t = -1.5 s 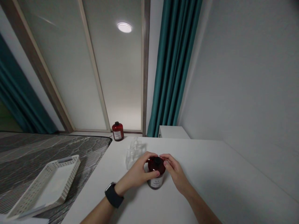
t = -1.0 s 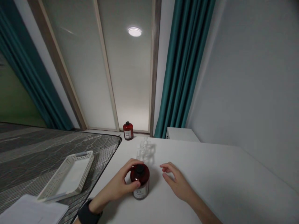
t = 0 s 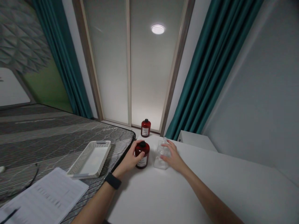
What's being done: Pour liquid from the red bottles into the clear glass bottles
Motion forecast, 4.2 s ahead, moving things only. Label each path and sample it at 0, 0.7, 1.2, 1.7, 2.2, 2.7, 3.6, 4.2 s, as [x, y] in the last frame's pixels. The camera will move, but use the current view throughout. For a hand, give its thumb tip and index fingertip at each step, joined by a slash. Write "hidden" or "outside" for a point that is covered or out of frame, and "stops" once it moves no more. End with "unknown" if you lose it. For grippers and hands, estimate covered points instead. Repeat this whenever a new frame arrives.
red bottle with black cap and white label: [142, 155] [143, 154] [149, 157] [153, 159] [165, 160] [162, 158] [157, 135] [156, 134]
clear square glass bottle: [161, 159] [165, 160] [188, 169] [192, 167] stops
clear square glass bottle: [163, 148] [167, 149] [188, 155] stops
left hand: [144, 152]/[144, 142] [144, 151]/[143, 142] [150, 154]/[149, 144] [154, 156]/[153, 146] [168, 158]/[166, 147] [163, 155]/[163, 144] [151, 150]/[154, 148] [149, 148]/[147, 141]
right hand: [160, 156]/[161, 146] [163, 156]/[163, 149] [186, 164]/[184, 156] [204, 157]/[201, 153] [178, 159]/[173, 151] [166, 158]/[166, 151] [158, 133]/[161, 129] [157, 142]/[164, 132]

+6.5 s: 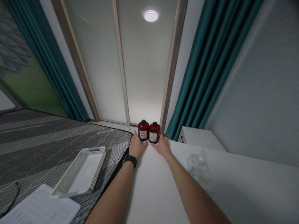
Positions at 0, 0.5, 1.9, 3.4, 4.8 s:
clear square glass bottle: [201, 174] [201, 174] [193, 178] [173, 162] [168, 159]
clear square glass bottle: [197, 161] [197, 161] [197, 161] [197, 163] [185, 165]
left hand: [146, 142]/[137, 131] [145, 147]/[137, 136] [199, 191]/[201, 176] [180, 173]/[176, 161] [175, 168]/[168, 154]
right hand: [152, 143]/[160, 131] [156, 148]/[163, 135] [212, 182]/[204, 179] [210, 178]/[203, 167] [198, 181]/[192, 166]

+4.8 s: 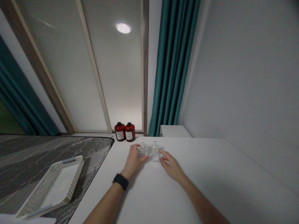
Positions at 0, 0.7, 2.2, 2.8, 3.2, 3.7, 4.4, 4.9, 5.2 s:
clear square glass bottle: [144, 152] [118, 149] [116, 145] [116, 145] stops
clear square glass bottle: [155, 152] [129, 148] [126, 143] stops
left hand: [146, 156]/[140, 146] [121, 152]/[114, 146] [118, 150]/[112, 144] [118, 150]/[112, 144] [119, 150]/[112, 145] [119, 149]/[112, 144] [118, 150]/[107, 140] [129, 146]/[131, 142] [148, 154]/[150, 151]
right hand: [161, 160]/[157, 150] [135, 155]/[131, 145] [131, 150]/[128, 141] [131, 150]/[128, 141] [132, 150]/[128, 140] [132, 150]/[128, 139] [135, 146]/[132, 136] [148, 149]/[145, 139] [157, 152]/[153, 145]

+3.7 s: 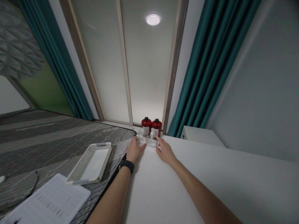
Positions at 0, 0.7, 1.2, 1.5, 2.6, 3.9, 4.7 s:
left hand: [144, 144]/[138, 138] [144, 144]/[134, 133] [158, 144]/[160, 140] [179, 158]/[181, 155] [180, 169]/[182, 166] stops
right hand: [158, 148]/[155, 136] [161, 145]/[159, 134] [177, 151]/[175, 139] [189, 159]/[185, 148] [195, 175]/[188, 166] stops

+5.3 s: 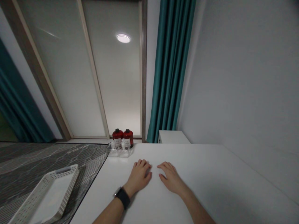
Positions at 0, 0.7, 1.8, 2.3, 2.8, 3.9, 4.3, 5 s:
red bottle with black cap and white label: [128, 139] [128, 139] [128, 139] [128, 139] [128, 139] [128, 139] [128, 139] [137, 147]
clear square glass bottle: [114, 149] [114, 149] [113, 152] [114, 152] [118, 153] stops
clear square glass bottle: [124, 149] [124, 149] [124, 149] [123, 151] [128, 153] [127, 164] stops
left hand: [149, 173]/[151, 170] [149, 174]/[151, 170] [114, 156]/[110, 149] [114, 156]/[109, 147] [117, 155]/[115, 149] [130, 170]/[128, 162] [128, 172]/[126, 164] [129, 172]/[127, 164]
right hand: [161, 175]/[157, 169] [162, 175]/[156, 169] [144, 181]/[137, 174] [128, 156]/[127, 145] [133, 159]/[130, 151] [139, 160]/[135, 156] [127, 139]/[131, 132] [135, 145]/[138, 138]

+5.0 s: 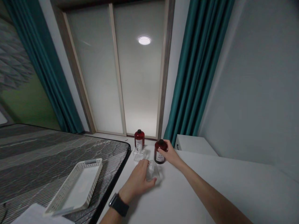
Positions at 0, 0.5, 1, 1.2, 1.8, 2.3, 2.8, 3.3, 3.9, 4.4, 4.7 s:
red bottle with black cap and white label: [161, 152] [197, 194] [199, 194] [201, 193] [203, 191] [201, 193] [190, 198] [189, 198] [190, 199] [190, 198] [192, 200]
clear square glass bottle: [153, 172] [165, 182] [177, 182] [182, 182] [184, 171] stops
left hand: [153, 179]/[152, 170] [162, 186]/[162, 177] unknown
right hand: [159, 149]/[161, 142] [196, 191]/[194, 172] [198, 195]/[197, 174] [198, 192]/[198, 172] [200, 189]/[201, 171] [206, 188]/[200, 173] [199, 194]/[192, 184] [201, 186]/[195, 179] [202, 184]/[196, 179] [204, 183]/[199, 177] [198, 180]/[194, 179]

